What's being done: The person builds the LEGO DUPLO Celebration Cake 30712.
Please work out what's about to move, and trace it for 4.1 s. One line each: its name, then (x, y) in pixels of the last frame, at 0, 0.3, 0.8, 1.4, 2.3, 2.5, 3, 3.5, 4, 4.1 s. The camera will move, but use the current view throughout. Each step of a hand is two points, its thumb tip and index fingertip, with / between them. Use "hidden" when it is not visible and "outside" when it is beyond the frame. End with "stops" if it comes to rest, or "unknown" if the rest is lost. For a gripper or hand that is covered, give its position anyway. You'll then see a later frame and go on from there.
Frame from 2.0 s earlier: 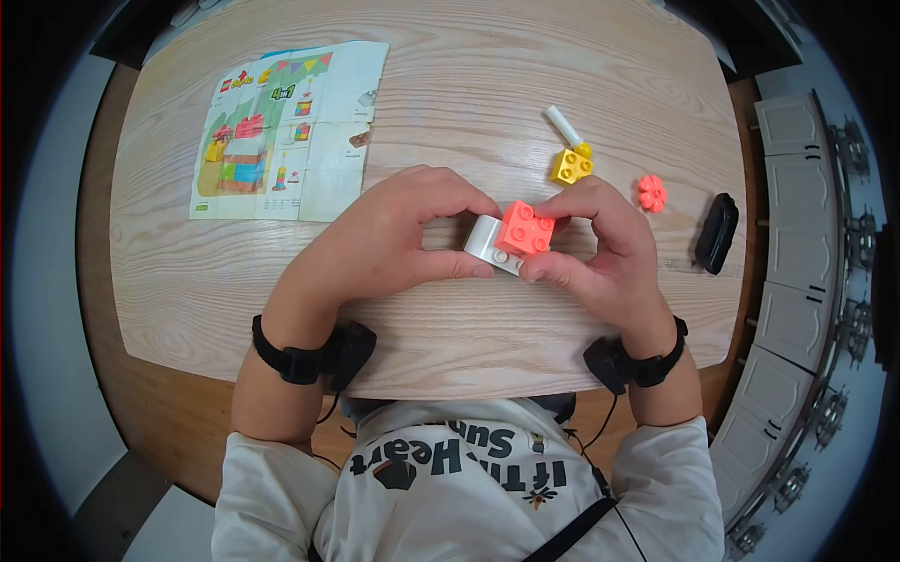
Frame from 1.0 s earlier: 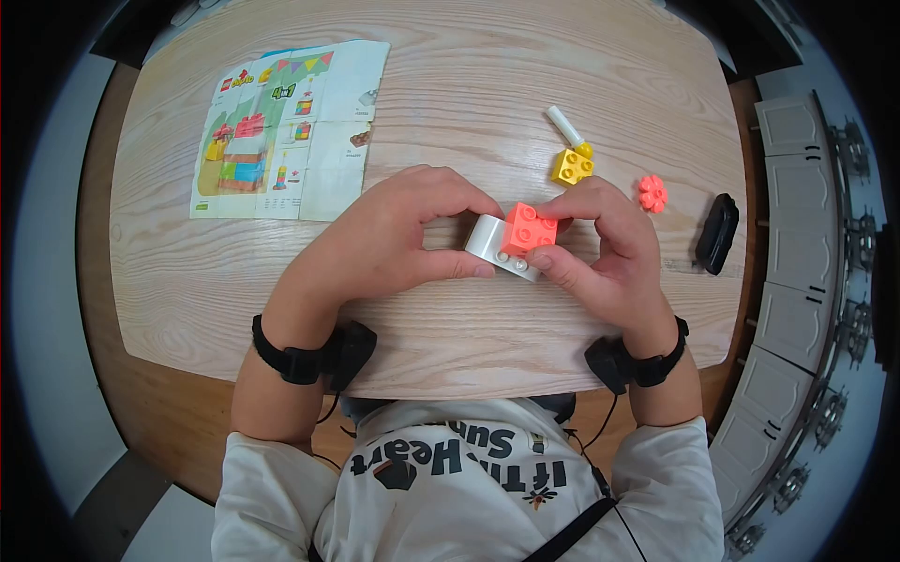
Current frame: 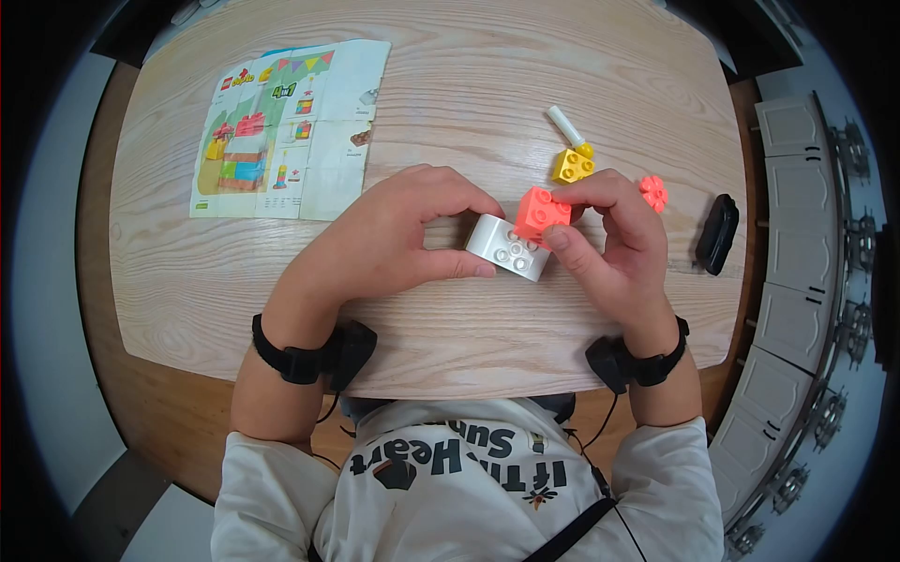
white-topped DUPLO cake stack: (508, 247) (509, 247) (490, 242) (488, 238) (487, 238) (489, 235) (492, 238) (490, 239) (510, 233) (509, 234)
coral 2x2 DUPLO brick: (541, 214) (548, 211) (527, 239) (522, 251) (523, 251) (522, 245) (529, 245) (526, 241) (566, 198) (565, 198)
right hand: (540, 237)/(554, 201) (547, 229)/(561, 193) (522, 276)/(540, 225) (515, 286)/(533, 237) (515, 282)/(531, 234) (526, 278)/(541, 231) (516, 276)/(527, 225) (515, 268)/(532, 224) (558, 221)/(580, 178) (557, 221)/(579, 178)

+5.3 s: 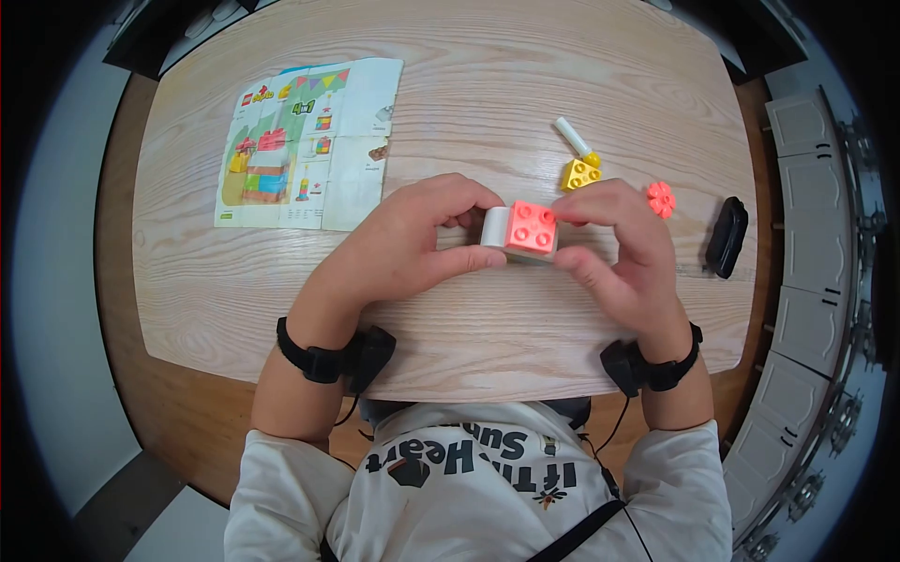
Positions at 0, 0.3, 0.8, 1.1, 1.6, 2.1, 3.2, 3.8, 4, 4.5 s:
coral 2x2 DUPLO brick: (532, 228) (523, 191) (528, 233) (528, 233) (528, 233) (529, 233) (530, 234) (529, 233) (531, 234) (541, 226)
white toy candle with yellow flame: (575, 139) (575, 139) (575, 139) (575, 139) (573, 136) (599, 163) (573, 183) (564, 189) (570, 187) (583, 205)
left hand: (492, 263)/(499, 217) (497, 235)/(496, 194) (481, 259)/(502, 212) (481, 260)/(503, 212) (480, 259)/(501, 213) (478, 259)/(502, 213) (481, 260)/(502, 214) (479, 260)/(504, 214) (480, 260)/(504, 213) (490, 261)/(505, 208)
right hand: (550, 256)/(562, 217) (611, 182)/(615, 168) (582, 202)/(589, 154) (573, 208)/(578, 158) (577, 194)/(586, 158) (608, 178)/(620, 151) (585, 197)/(599, 172) (577, 200)/(589, 178) (582, 199)/(590, 176) (595, 225)/(608, 190)

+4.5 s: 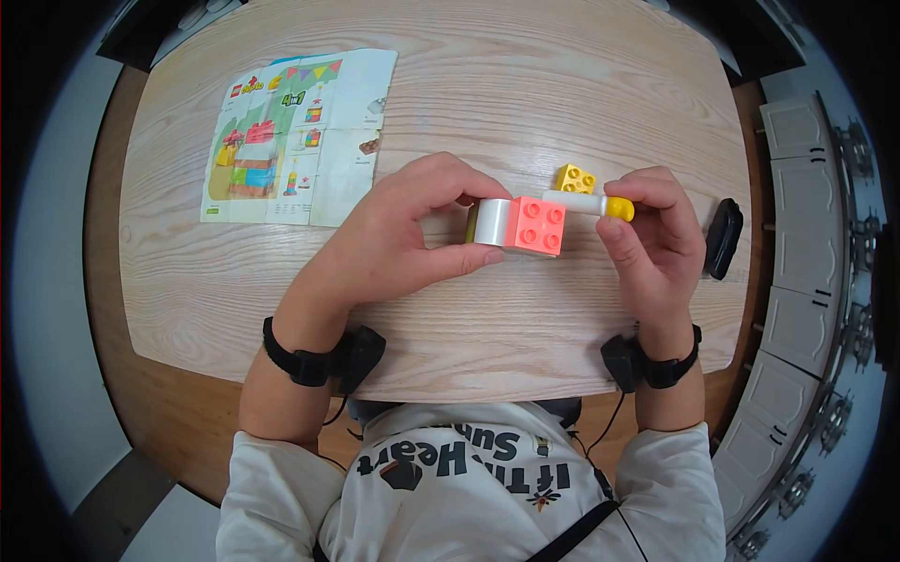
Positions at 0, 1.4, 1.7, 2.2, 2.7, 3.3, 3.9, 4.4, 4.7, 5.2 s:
white-topped DUPLO cake stack: (494, 223) (489, 228) (499, 241) (494, 236) (494, 235) (493, 234) (494, 238) (495, 238) (499, 244) (499, 247)
coral 2x2 DUPLO brick: (537, 225) (524, 231) (533, 243) (529, 239) (529, 238) (529, 239) (525, 244) (530, 241) (535, 248) (534, 254)
white toy candle with yellow flame: (589, 205) (595, 224) (581, 245) (677, 194) (667, 196) (653, 207) (619, 260) (676, 188) (616, 240) (577, 240)
coral DUPLO flower: (667, 195) (667, 195) (667, 195) (661, 202) (603, 193) (607, 184) (558, 239) (614, 185) stops
left hand: (484, 260)/(500, 205) (502, 267)/(524, 207) (510, 276)/(535, 221) (501, 270)/(528, 217) (499, 268)/(525, 215) (497, 270)/(524, 215) (503, 275)/(526, 218) (501, 272)/(525, 221) (507, 281)/(533, 225) (511, 283)/(534, 227)
right hand: (594, 225)/(608, 189) (604, 233)/(612, 184) (583, 248)/(592, 203) (656, 199)/(663, 175) (627, 197)/(638, 174) (613, 198)/(620, 181) (581, 227)/(574, 202) (643, 172)/(640, 165) (622, 228)/(590, 217) (570, 263)/(590, 197)

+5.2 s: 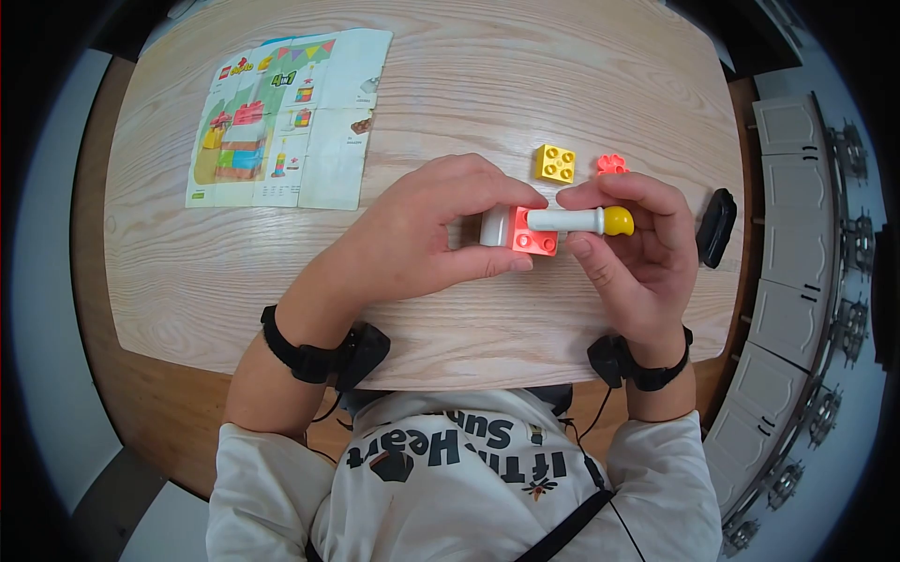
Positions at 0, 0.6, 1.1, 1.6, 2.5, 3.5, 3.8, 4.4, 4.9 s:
white-topped DUPLO cake stack: (496, 228) (493, 228) (493, 227) (507, 181) (492, 164) (490, 164) (471, 158) (472, 162) (476, 165)
coral 2x2 DUPLO brick: (533, 236) (529, 231) (522, 232) (501, 157) (489, 144) stops
white toy candle with yellow flame: (579, 221) (577, 238) (555, 235) (508, 130) (493, 120) (495, 121) (507, 123) stops
coral DUPLO flower: (610, 167) (610, 167) (610, 167) (610, 167) (593, 163) (562, 152) (556, 150) (565, 156) (567, 153)
left hand: (509, 266)/(533, 208) (509, 267)/(535, 210) (509, 267)/(527, 213) (485, 189)/(482, 126) (482, 184)/(463, 126) (476, 186)/(461, 134) stops
right hand: (572, 244)/(595, 177) (555, 251)/(555, 209) (541, 243)/(529, 198) (620, 171)/(638, 134) (584, 180)/(591, 147) (564, 174)/(550, 151) (568, 173)/(563, 156) (569, 181)/(574, 171) (570, 168)/(583, 158)

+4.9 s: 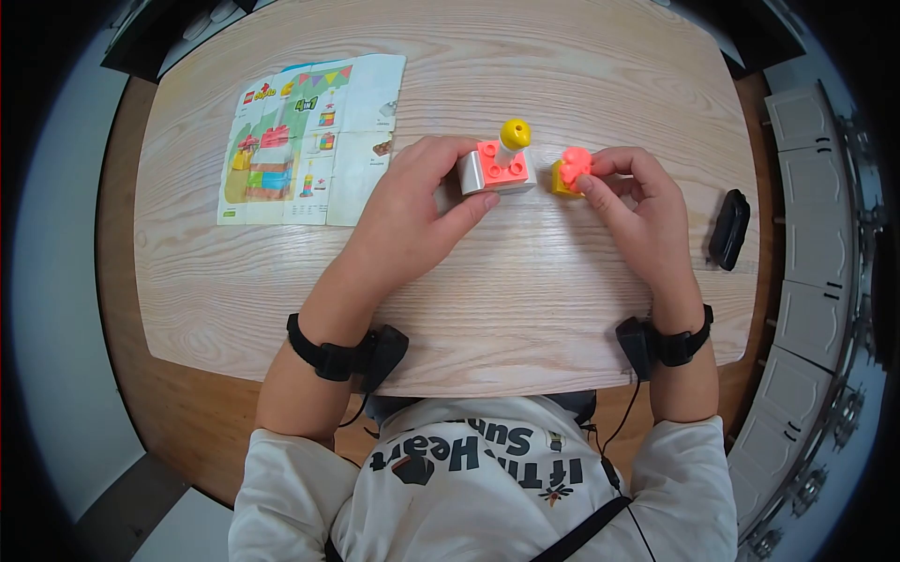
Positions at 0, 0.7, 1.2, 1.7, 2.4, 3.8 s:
white-topped DUPLO cake stack: (489, 183) (492, 183) (492, 184) (492, 186) (509, 194) (511, 216)
coral 2x2 DUPLO brick: (501, 164) (502, 165) (503, 166) (504, 167) (511, 175) (515, 191)
yellow 2x2 DUPLO brick: (564, 181) (556, 183) (563, 198) (562, 194) (555, 200) (566, 226)
coral DUPLO flower: (575, 166) (569, 168) (572, 177) (578, 186) (567, 184) (575, 205)
left hand: (488, 204)/(474, 150) (492, 205)/(476, 152) (490, 204)/(476, 153) (488, 203)/(479, 155) (495, 211)/(482, 155) (361, 103)/(377, 95)
right hand: (579, 180)/(592, 169) (570, 192)/(565, 148) (570, 200)/(565, 159) (580, 208)/(578, 172) (562, 210)/(561, 171) (711, 234)/(731, 215)

